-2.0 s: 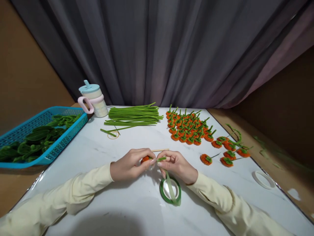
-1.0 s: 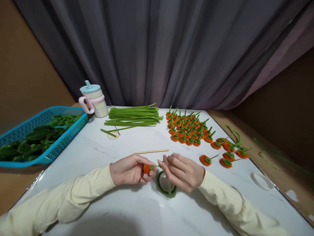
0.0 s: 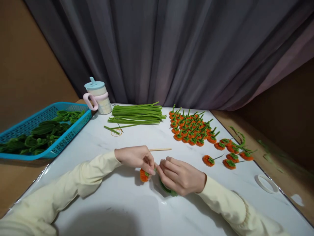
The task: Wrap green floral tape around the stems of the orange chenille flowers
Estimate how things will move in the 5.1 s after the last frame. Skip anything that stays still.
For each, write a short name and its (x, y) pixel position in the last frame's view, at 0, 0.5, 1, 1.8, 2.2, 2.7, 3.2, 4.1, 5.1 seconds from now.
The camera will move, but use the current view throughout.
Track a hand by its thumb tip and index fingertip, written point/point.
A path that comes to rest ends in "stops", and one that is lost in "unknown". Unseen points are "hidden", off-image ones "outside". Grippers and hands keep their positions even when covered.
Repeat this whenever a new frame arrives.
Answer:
left hand: (159, 175)/(151, 177) (154, 166)/(152, 176) (154, 178)/(143, 186) (151, 170)/(146, 179) (157, 172)/(148, 177) (153, 160)/(152, 170) (155, 166)/(150, 171) (154, 155)/(152, 162) (159, 170)/(155, 175)
right hand: (161, 176)/(156, 170) (161, 166)/(159, 171) (160, 182)/(154, 175) (161, 171)/(160, 175) (165, 167)/(160, 173) (164, 166)/(160, 166) (161, 166)/(158, 170) (159, 162)/(160, 161) (168, 171)/(159, 172)

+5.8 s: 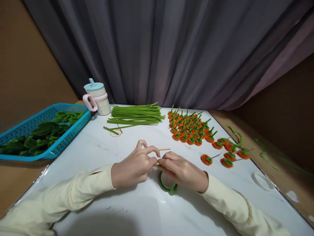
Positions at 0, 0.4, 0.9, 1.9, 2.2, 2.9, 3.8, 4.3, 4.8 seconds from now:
orange chenille flower: hidden hidden hidden hidden hidden (147, 168) (142, 172) (142, 168) (145, 165)
left hand: (152, 163)/(151, 172) (158, 171)/(151, 172) (155, 168)/(154, 173) (154, 167)/(154, 175) (154, 170)/(150, 177) (154, 173)/(149, 172) (159, 171)/(152, 173) (158, 164)/(153, 172) (157, 166)/(149, 175)
right hand: (162, 167)/(157, 166) (162, 169)/(159, 174) (158, 170)/(156, 172) (159, 170)/(157, 174) (160, 171)/(157, 172) (154, 170)/(154, 174) (164, 171)/(155, 171) (160, 165)/(155, 165) (157, 169)/(155, 172)

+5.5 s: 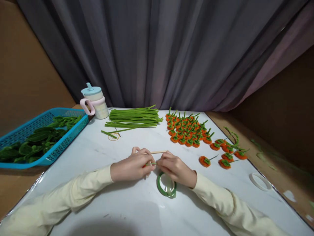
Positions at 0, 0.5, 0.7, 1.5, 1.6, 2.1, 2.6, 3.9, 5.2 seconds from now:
left hand: (156, 165)/(151, 171) (148, 160)/(150, 168) (149, 162)/(149, 170) (147, 156)/(150, 165) (147, 156)/(150, 165) (147, 162)/(149, 169) (151, 159)/(151, 167) (147, 159)/(149, 166) (145, 166)/(150, 173)
right hand: (159, 164)/(156, 170) (153, 169)/(154, 173) (155, 168)/(153, 171) (156, 165)/(154, 166) (156, 164)/(154, 165) (159, 166)/(152, 164) (158, 163)/(155, 164) (156, 167)/(154, 166) (154, 171)/(153, 172)

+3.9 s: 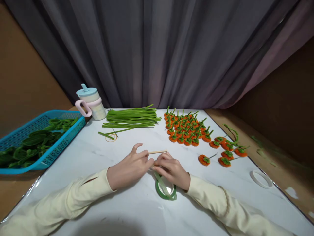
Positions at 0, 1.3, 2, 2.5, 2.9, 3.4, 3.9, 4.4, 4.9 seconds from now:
green floral tape roll: (165, 187) (165, 188) (166, 184) (167, 185) (166, 182) (166, 183) (170, 185) (175, 185) (173, 182)
left hand: (145, 160)/(147, 167) (143, 168)/(148, 174) (150, 165)/(151, 169) (150, 168)/(151, 172) (151, 165)/(149, 169) (149, 167)/(148, 172) (153, 171)/(148, 175) (150, 177)/(143, 181) (152, 159)/(146, 171)
right hand: (154, 168)/(152, 167) (151, 172)/(151, 173) (155, 167)/(154, 170) (156, 170)/(157, 172) (153, 170)/(154, 170) (153, 167)/(154, 171) (156, 170)/(156, 176) (155, 178)/(155, 183) (156, 177)/(148, 170)

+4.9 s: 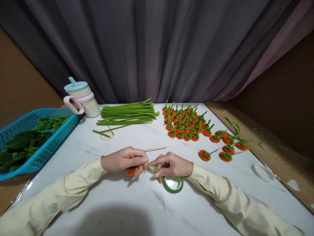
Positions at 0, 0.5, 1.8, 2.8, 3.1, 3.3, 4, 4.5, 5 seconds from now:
orange chenille flower: (132, 170) (146, 174) (170, 178) (169, 175) (167, 177) (169, 173) (167, 176) (166, 177) (168, 183)
left hand: (149, 159)/(143, 172) (155, 161)/(158, 168) (162, 169)/(157, 172) (156, 170)/(156, 177) (158, 175)/(153, 184) (167, 179)/(159, 187) (162, 179)/(158, 191) (159, 179)/(152, 183) (164, 179)/(156, 186)
right hand: (155, 176)/(146, 169) (165, 170)/(155, 158) (173, 184)/(168, 174) (172, 182)/(167, 171) (170, 184)/(164, 175) (172, 181)/(166, 172) (168, 185)/(163, 174) (163, 188)/(162, 178) (168, 187)/(163, 180)

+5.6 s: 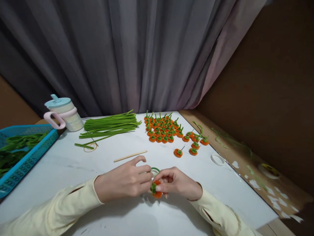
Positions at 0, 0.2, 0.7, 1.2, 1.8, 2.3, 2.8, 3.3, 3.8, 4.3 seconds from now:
orange chenille flower: (156, 189) (176, 181) (193, 152) stops
orange chenille flower: (195, 138) (195, 138) (195, 138) (194, 137) (157, 158) (142, 170) (141, 173) (142, 173) (143, 175) (141, 171)
left hand: (153, 181)/(149, 184) (154, 189)/(159, 181) (143, 185)/(149, 179) (139, 180)/(148, 176) (140, 167)/(146, 165) (140, 165)/(143, 172) (140, 167)/(142, 175) (141, 171)/(143, 171) (142, 172)/(143, 172) (139, 166)/(140, 173)
right hand: (156, 189)/(154, 186) (178, 185)/(175, 179) (190, 157)/(193, 156) (192, 135)/(189, 135) (168, 154)/(164, 156) (152, 168)/(145, 167) (155, 173)/(146, 172) (154, 171)/(146, 172) (154, 171)/(147, 176) (149, 172)/(145, 170)

